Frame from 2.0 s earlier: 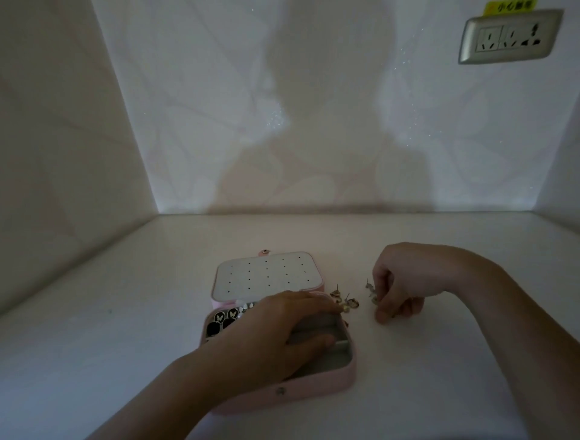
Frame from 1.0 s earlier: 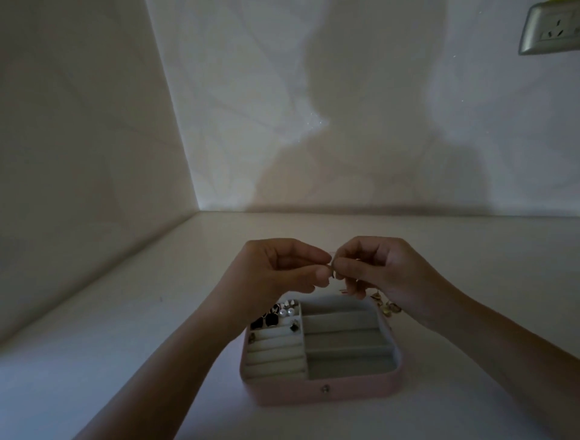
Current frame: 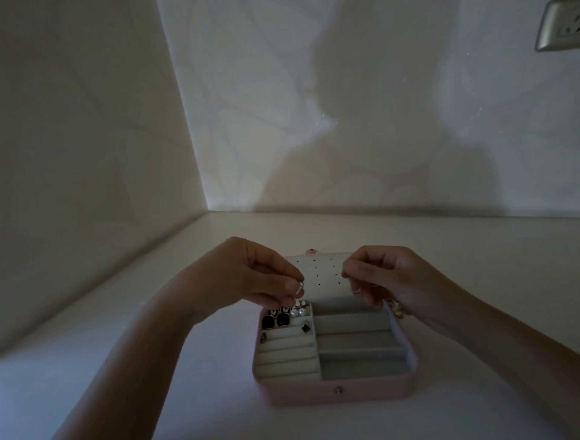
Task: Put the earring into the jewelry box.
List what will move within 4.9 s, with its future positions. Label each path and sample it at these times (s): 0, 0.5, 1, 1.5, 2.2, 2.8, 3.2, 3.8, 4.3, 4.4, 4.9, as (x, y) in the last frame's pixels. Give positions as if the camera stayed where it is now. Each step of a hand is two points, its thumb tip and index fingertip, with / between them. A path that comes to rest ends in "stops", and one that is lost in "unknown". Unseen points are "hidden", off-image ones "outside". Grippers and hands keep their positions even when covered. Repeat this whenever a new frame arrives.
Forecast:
heart-shaped earring: (300, 290) (265, 351) stops
heart-shaped earring: hidden hidden hidden hidden hidden hidden hidden (384, 295) (367, 264) (360, 269) (345, 274)
left hand: (295, 293)/(303, 287) (265, 348)/(276, 343) (276, 346)/(278, 347) (274, 346)/(263, 330) (339, 319)/(353, 297) (365, 354)/(373, 324) (354, 358)/(338, 344) (358, 355)/(339, 350) (367, 306)/(357, 299) (356, 283)/(350, 269) (348, 283)/(340, 272)
right hand: (346, 269)/(343, 281) (338, 287)/(337, 295) (338, 289)/(337, 294) (337, 292)/(336, 295) (393, 281)/(379, 270) (402, 301)/(393, 292) (388, 286)/(382, 284) (386, 287)/(375, 291) (368, 263)/(378, 256) (360, 270)/(370, 262) (346, 274)/(350, 276)

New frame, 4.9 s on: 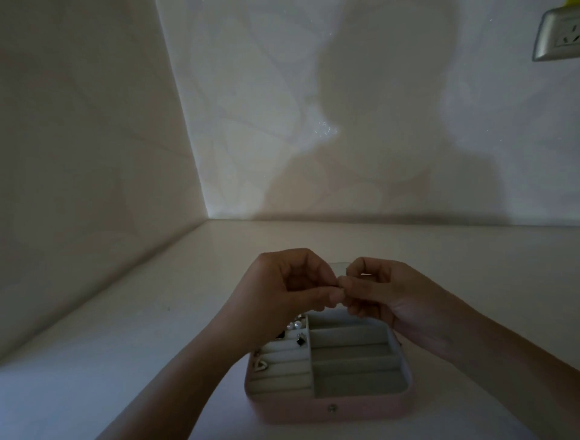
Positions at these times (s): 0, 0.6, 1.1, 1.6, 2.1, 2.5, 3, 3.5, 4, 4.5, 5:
heart-shaped earring: (340, 288) (280, 329) (275, 340) (275, 342) (269, 372) (268, 372) (265, 372) (264, 374) (262, 368) stops
left hand: (342, 297)/(335, 286) (278, 328)/(291, 324) (280, 335)/(290, 327) (281, 333)/(292, 329) (286, 362)/(294, 359) (286, 361)/(291, 356) (285, 362)/(280, 355) (283, 358)/(259, 355) (273, 358)/(259, 346) (265, 361)/(249, 348) (366, 394)/(385, 346)
right hand: (340, 288)/(345, 289) (337, 283)/(340, 293) (334, 287)/(340, 296) (335, 289)/(340, 298) (334, 289)/(337, 298) (335, 290)/(338, 299) (334, 290)/(337, 299) (333, 290)/(338, 299) (334, 290)/(339, 298) (333, 293)/(337, 299) (400, 347)/(393, 329)

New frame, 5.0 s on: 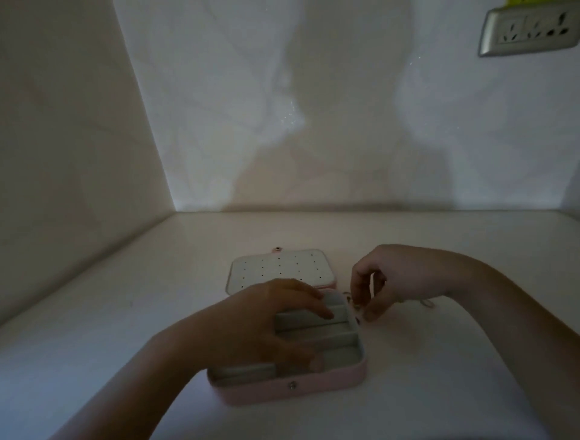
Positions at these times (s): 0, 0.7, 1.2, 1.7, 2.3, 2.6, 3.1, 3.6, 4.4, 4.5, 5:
black stud hoop earring: (358, 321) (352, 322) (328, 271) (304, 270) (294, 273) (290, 269) (291, 275) (289, 278) (291, 287) (291, 288) (239, 359)
pink jewelry box: (286, 327) (278, 323) (273, 324) stops
left hand: (322, 366)/(343, 322) (301, 372)/(313, 325) (303, 286)/(308, 269) (303, 281)/(308, 259) (295, 287)/(299, 259) (289, 282)/(294, 269) (290, 270)/(295, 272) (283, 264)/(296, 270) (297, 284)/(295, 273) (296, 284)/(296, 275) (243, 349)/(251, 345)
right hand: (359, 324)/(352, 307) (342, 326)/(341, 319) (327, 267)/(321, 271) (311, 271)/(303, 272) (292, 270)/(290, 267) (295, 269)/(293, 265) (298, 273)/(298, 276) (296, 275)/(297, 280) (297, 272)/(297, 274) (297, 273)/(296, 275) (291, 288)/(290, 289)

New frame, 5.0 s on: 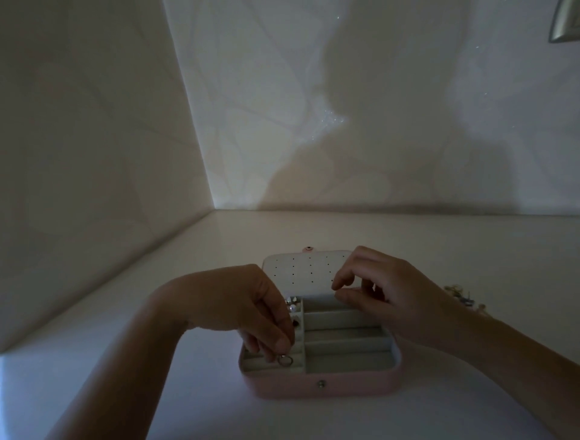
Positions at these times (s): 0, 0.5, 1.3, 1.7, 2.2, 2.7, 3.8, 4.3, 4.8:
black stud hoop earring: (285, 359) (287, 353) (297, 344) (294, 342) stops
small gold stud earring: hidden hidden hidden hidden hidden (399, 311) (399, 311) (398, 301) (399, 291)
left hand: (287, 349)/(296, 346) (293, 337)/(301, 335) (304, 332)/(307, 332) (306, 329)/(296, 320) (305, 328)/(293, 318) (335, 281)/(331, 279) (374, 338)/(378, 323) stops
right hand: (334, 291)/(333, 292) (338, 290)/(331, 294) (339, 294)/(336, 300) (339, 294)/(334, 300) (339, 295)/(334, 302) (391, 255)/(384, 259) (400, 316)/(392, 303) (396, 299)/(388, 298) (393, 287)/(387, 281)

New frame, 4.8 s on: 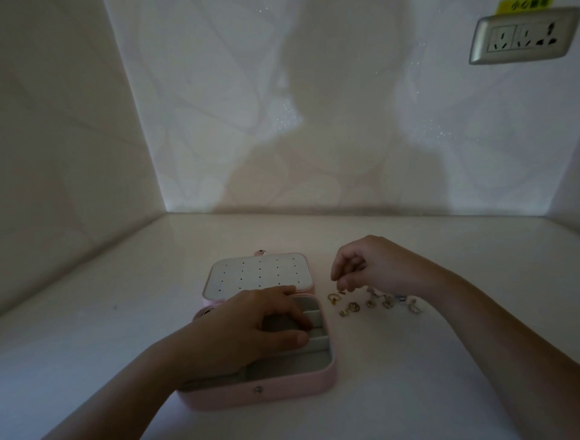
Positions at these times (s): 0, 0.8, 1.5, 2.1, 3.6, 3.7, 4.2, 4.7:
small gold stud earring: (342, 290) (292, 274) (217, 300) (209, 338) hidden hidden hidden hidden
gold rectangular earring: (371, 303) (371, 303) (371, 303) (371, 303) (371, 303) (371, 303) (356, 291) (308, 281)
left hand: (310, 335)/(318, 323) (287, 278)/(288, 267) (212, 300)/(223, 296) (214, 338)/(225, 334) (288, 309)/(302, 314) (288, 309)/(302, 314) (289, 312)/(303, 316) (292, 284)/(300, 276)
right hand: (336, 287)/(331, 281) (289, 275)/(306, 262) (284, 297)/(282, 297) (284, 305)/(279, 304) (367, 294)/(358, 291) (364, 306)/(361, 297) (351, 289)/(349, 288) (312, 275)/(304, 282)

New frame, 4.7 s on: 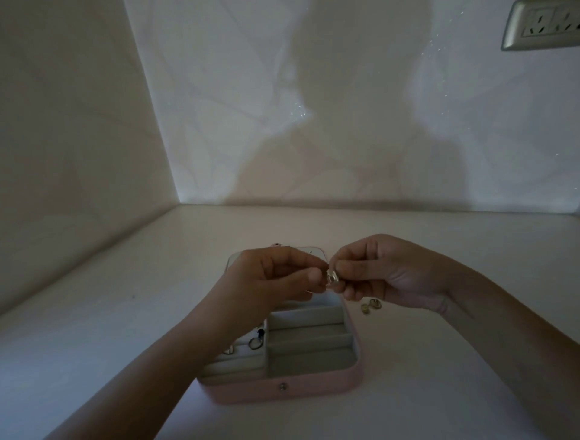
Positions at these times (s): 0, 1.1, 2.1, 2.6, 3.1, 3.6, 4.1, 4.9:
gold rectangular earring: (332, 277) (300, 286) (250, 294) (247, 358) (257, 370) stops
left hand: (317, 279)/(323, 271) (298, 281)/(308, 270) (251, 286)/(264, 276) (251, 348)/(264, 340) (262, 359)/(273, 357) (265, 360)/(270, 356) (273, 324)/(274, 326) (324, 314)/(355, 294)
right hand: (339, 270)/(331, 278) (306, 265)/(302, 262) (298, 290)/(296, 288) (301, 293)/(299, 294) (301, 293)/(299, 296) (301, 293)/(298, 295) (302, 286)/(298, 286) (382, 282)/(362, 284)

